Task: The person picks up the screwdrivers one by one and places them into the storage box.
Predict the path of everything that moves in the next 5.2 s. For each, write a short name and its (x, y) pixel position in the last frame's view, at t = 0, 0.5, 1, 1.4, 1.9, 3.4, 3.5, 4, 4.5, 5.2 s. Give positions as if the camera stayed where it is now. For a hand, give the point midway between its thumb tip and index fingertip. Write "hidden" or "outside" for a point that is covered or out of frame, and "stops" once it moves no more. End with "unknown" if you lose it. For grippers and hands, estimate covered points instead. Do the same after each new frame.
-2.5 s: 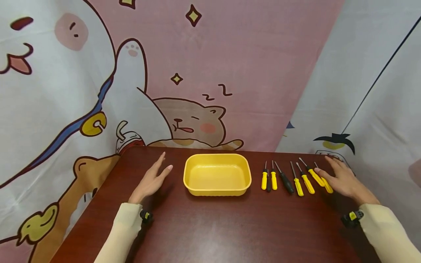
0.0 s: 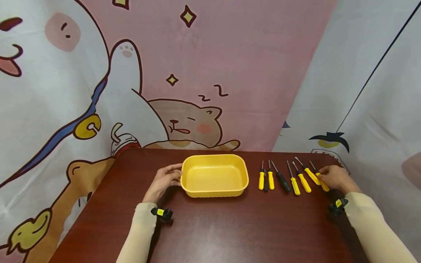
yellow-handled screwdriver with black collar: (318, 175) (318, 175) (319, 175) (319, 174) (318, 171) (299, 163) (298, 162) (288, 164) (281, 164) (274, 164)
right hand: (327, 176) (326, 176) (327, 176) (327, 174) (326, 171) (305, 163) (304, 163) (293, 165) (287, 165) (279, 165)

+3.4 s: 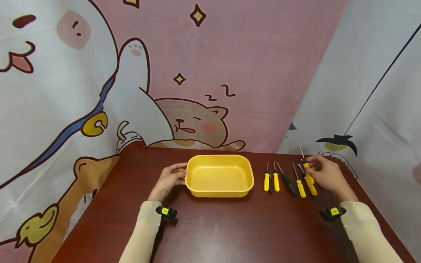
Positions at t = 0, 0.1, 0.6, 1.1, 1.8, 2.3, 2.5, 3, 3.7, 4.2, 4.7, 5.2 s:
yellow-handled screwdriver with black collar: (306, 165) (304, 164) (294, 166) (287, 166) (280, 166) (272, 167) (269, 167) (263, 167) (259, 165) (252, 161) (242, 158) (230, 156)
right hand: (312, 165) (310, 165) (300, 167) (294, 167) (286, 167) (278, 169) (275, 169) (268, 169) (263, 166) (256, 162) (247, 160) (235, 158)

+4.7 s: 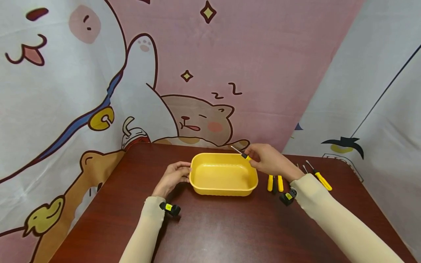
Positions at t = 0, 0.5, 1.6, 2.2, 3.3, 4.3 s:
yellow-handled screwdriver with black collar: (247, 157) (235, 155) (223, 159) (214, 162) (212, 165) (213, 166)
right hand: (252, 160) (241, 157) (227, 160) (218, 162) stops

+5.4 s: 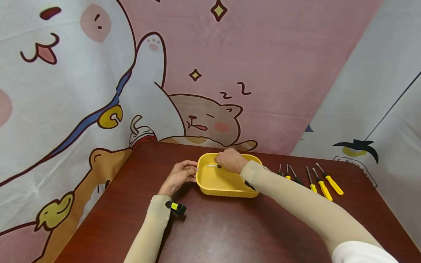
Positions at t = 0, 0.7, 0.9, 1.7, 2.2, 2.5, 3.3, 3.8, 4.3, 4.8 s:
right hand: (226, 164) (225, 165) (224, 162) (257, 147) (287, 147) (302, 150) (324, 160) (330, 169) (333, 177) (335, 179)

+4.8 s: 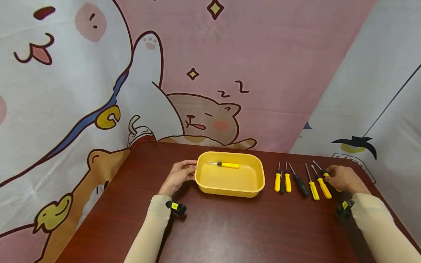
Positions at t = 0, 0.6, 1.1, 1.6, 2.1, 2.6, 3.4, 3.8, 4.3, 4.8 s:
yellow-handled flathead screwdriver with black collar: (327, 175) (327, 175) (329, 174) (329, 172) (325, 167) (320, 164) (302, 159) (290, 158) (278, 156) (271, 156)
right hand: (334, 177) (335, 177) (336, 176) (337, 174) (332, 169) (326, 164) (307, 160) (296, 159) (283, 157) (276, 157)

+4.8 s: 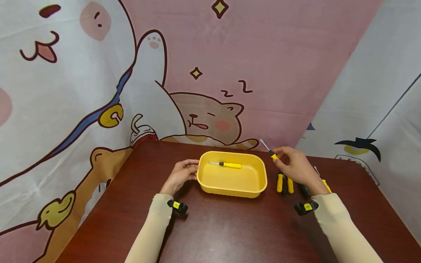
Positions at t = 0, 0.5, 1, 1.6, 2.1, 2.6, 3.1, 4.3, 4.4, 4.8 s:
yellow-handled flathead screwdriver with black collar: (274, 156) (267, 156) (257, 158) (250, 159) (245, 158) (239, 159) (230, 161) (220, 165) stops
right hand: (279, 157) (271, 157) (262, 159) (254, 160) (249, 159) (243, 161) (234, 162) (226, 166) stops

